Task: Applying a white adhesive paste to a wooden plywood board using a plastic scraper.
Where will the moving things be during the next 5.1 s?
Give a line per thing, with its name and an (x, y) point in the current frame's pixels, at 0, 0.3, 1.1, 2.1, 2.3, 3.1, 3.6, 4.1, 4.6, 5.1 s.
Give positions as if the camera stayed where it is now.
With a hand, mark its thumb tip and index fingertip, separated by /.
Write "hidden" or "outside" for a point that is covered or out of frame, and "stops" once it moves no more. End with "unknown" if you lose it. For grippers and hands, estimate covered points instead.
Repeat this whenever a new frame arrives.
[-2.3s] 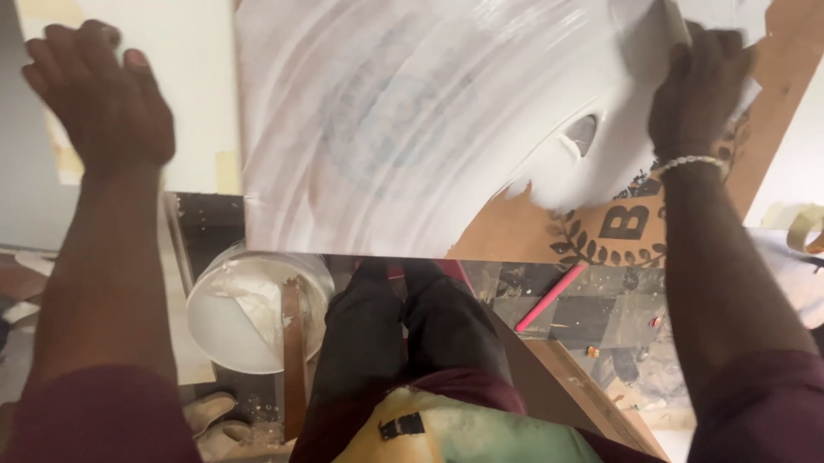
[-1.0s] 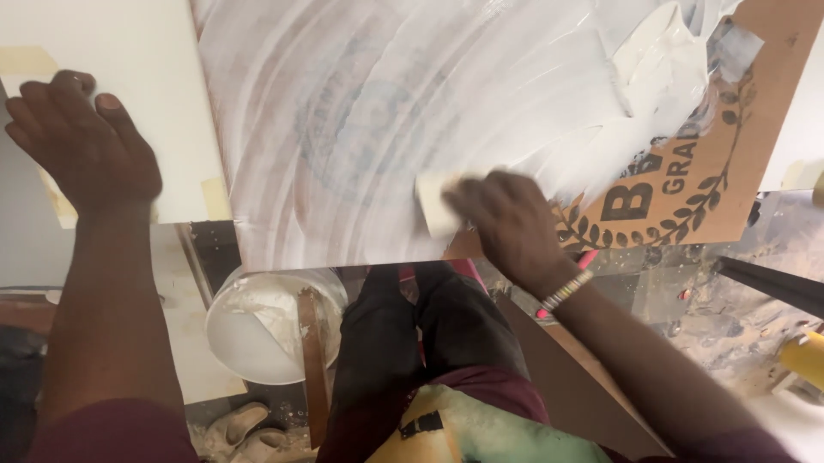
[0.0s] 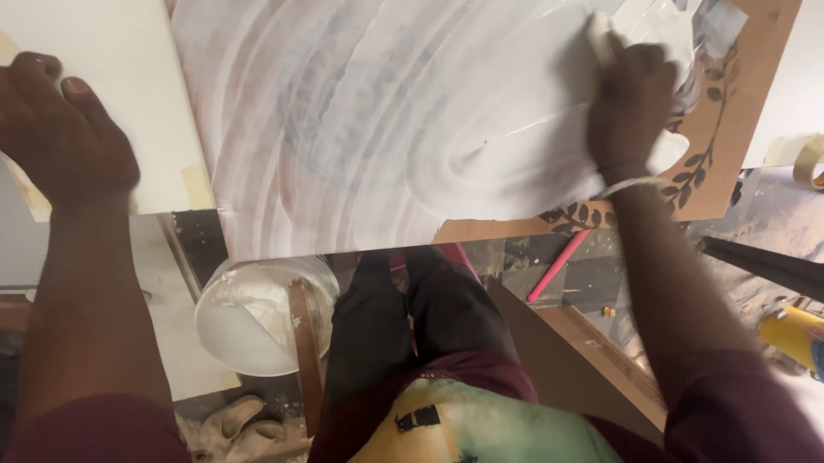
white plastic scraper: (605, 41) (413, 277) (620, 142) outside outside (678, 101) outside outside (670, 204) (559, 208)
left hand: (64, 102)/(68, 90) (55, 100)/(56, 85) (84, 157)/(46, 128) (342, 289)/(375, 251) (409, 275)/(424, 252) (470, 281)/(473, 263) (455, 317)/(449, 310) (465, 353)/(460, 351) (420, 306)/(421, 280) (345, 247)/(356, 221)
right hand: (604, 100)/(598, 83) (451, 292)/(419, 263) (651, 163)/(648, 148) outside (670, 58)/(661, 54) (717, 119)/(709, 111) outside outside (702, 220)/(677, 203) (588, 218)/(586, 201)

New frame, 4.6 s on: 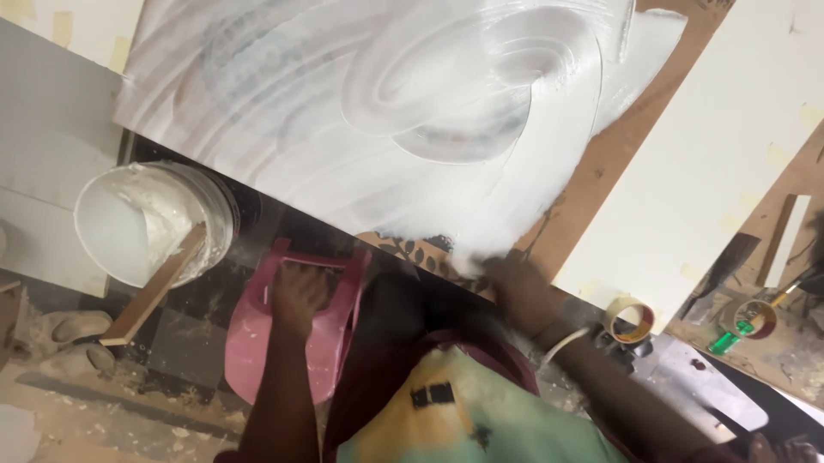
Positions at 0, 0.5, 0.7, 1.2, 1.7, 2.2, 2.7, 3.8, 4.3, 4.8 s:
white plastic scraper: (471, 264) (397, 228) (419, 259) (361, 262) (483, 137) (572, 39) (550, 227) (538, 70) (571, 66) (528, 219)
left hand: (276, 267)/(298, 259) (227, 167)/(264, 175) (220, 167)/(277, 175) (238, 177)/(286, 191) (259, 201)/(304, 197) (308, 236)/(352, 225) (382, 261)/(422, 253) (397, 294)/(431, 271) (393, 306)/(427, 277) (389, 319)/(414, 292)
right hand: (488, 287)/(475, 264) (414, 247)/(418, 234) (445, 270)/(436, 247) (381, 278)/(370, 256) (501, 162)/(495, 150) (588, 57)/(574, 56) (569, 233)/(560, 217) (565, 91)/(548, 78) (590, 84)/(582, 82) (558, 217)/(538, 206)

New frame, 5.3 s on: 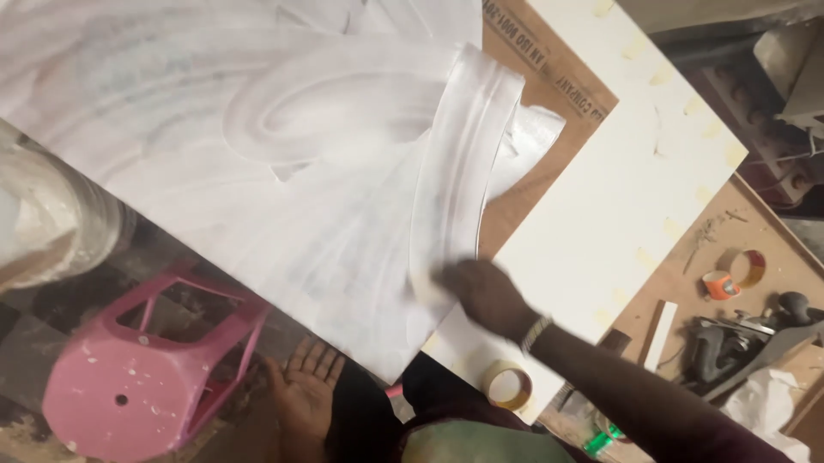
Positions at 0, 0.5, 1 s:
white plastic scraper: (430, 283) (472, 226) (524, 217)
right hand: (460, 291)/(439, 274) (501, 244)/(484, 218) (520, 282)/(530, 190)

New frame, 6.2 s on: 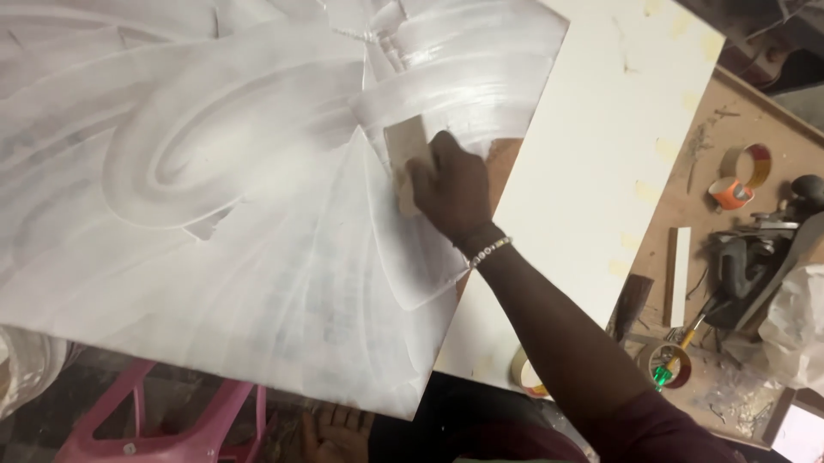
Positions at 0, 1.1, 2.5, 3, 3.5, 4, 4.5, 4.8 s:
white plastic scraper: (409, 161) (393, 249) (323, 29) (432, 149) (477, 136) (393, 451) (285, 55) (208, 408)
right hand: (413, 162)/(433, 161) (397, 253)/(422, 263) (341, 54)/(342, 44) (466, 149)/(448, 146) (478, 154)/(472, 144) (424, 436)/(407, 419) (293, 90)/(305, 69) (251, 416)/(251, 399)

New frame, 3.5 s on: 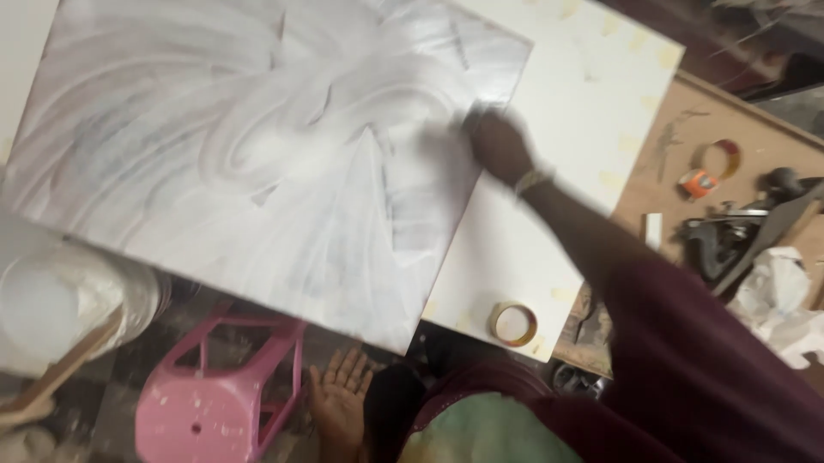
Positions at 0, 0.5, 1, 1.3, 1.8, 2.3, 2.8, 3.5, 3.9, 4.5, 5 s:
white plastic scraper: (471, 122) (407, 364) (334, 76) (278, 312) (490, 99) (131, 77) (292, 160) (162, 98) (129, 198) (300, 119) (213, 279)
left hand: (309, 372)/(340, 353) (296, 441)/(322, 424) (208, 323)/(245, 313) (175, 342)/(232, 309) (162, 297)/(205, 279) (142, 291)/(191, 278) (25, 335)/(91, 317) outside/(2, 304) outside outside (229, 180)/(235, 144)
right hand: (473, 137)/(469, 130) (431, 354)/(419, 343) (339, 99)/(347, 84) (305, 320)/(305, 310) (487, 124)/(483, 116) (147, 102)/(151, 90) (315, 159)/(299, 158) (152, 116)/(168, 115) (141, 204)/(122, 194) (286, 143)/(300, 133) (233, 303)/(223, 273)

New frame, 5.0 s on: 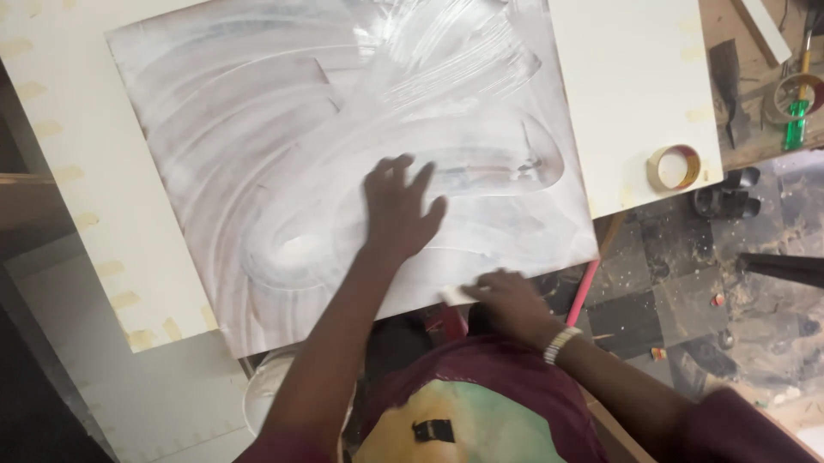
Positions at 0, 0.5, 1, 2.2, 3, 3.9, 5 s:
white plastic scraper: (458, 297) (644, 265) (584, 227) (597, 257) (599, 255) (490, 195) (554, 297)
left hand: (441, 201)/(431, 166) (480, 173)/(476, 177) (399, 259)/(395, 242) (467, 184)/(464, 166) (432, 247)/(430, 229) (453, 206)/(459, 187) (515, 321)/(480, 265)
right hand: (490, 307)/(464, 287) (645, 284)/(644, 272) (584, 242)/(580, 219) (592, 276)/(592, 254) (597, 272)/(593, 249) (497, 203)/(493, 189) (569, 314)/(553, 285)

